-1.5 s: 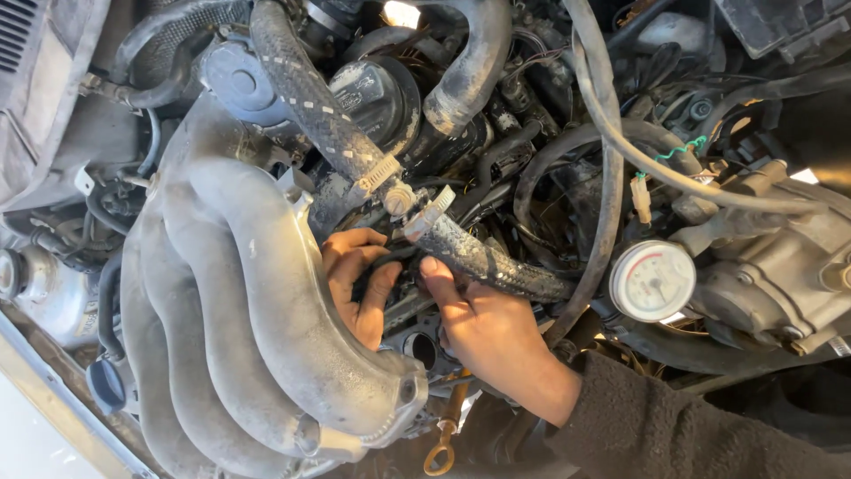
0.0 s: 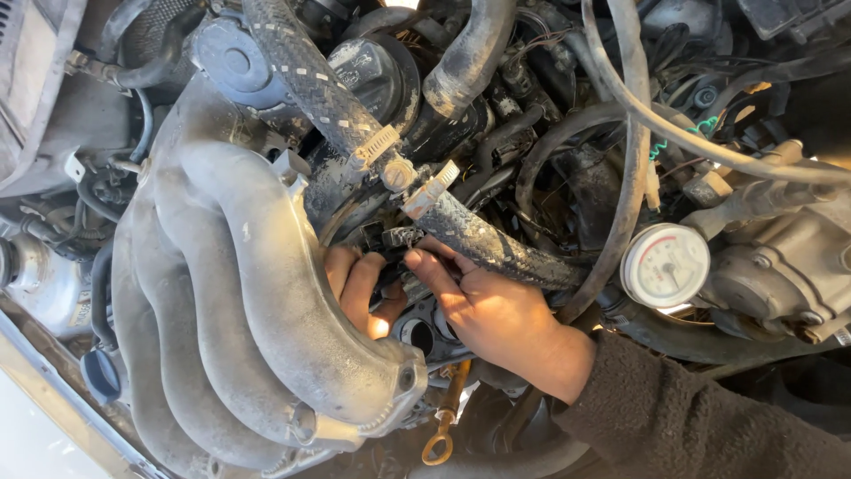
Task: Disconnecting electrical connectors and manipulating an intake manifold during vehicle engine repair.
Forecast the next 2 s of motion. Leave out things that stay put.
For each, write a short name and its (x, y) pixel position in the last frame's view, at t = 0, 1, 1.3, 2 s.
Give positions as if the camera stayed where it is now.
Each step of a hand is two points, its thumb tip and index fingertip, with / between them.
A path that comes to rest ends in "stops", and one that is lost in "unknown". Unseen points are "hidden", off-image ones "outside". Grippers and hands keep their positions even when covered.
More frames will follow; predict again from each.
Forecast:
black electrical connector with wires: (400, 237) (356, 221) stops
left hand: (392, 326)/(385, 292) (381, 325)/(373, 268) (379, 319)/(370, 266) (384, 307)/(377, 267)
right hand: (418, 267)/(421, 252) (416, 318)/(417, 303) (417, 312)/(424, 281) (444, 302)/(406, 268)

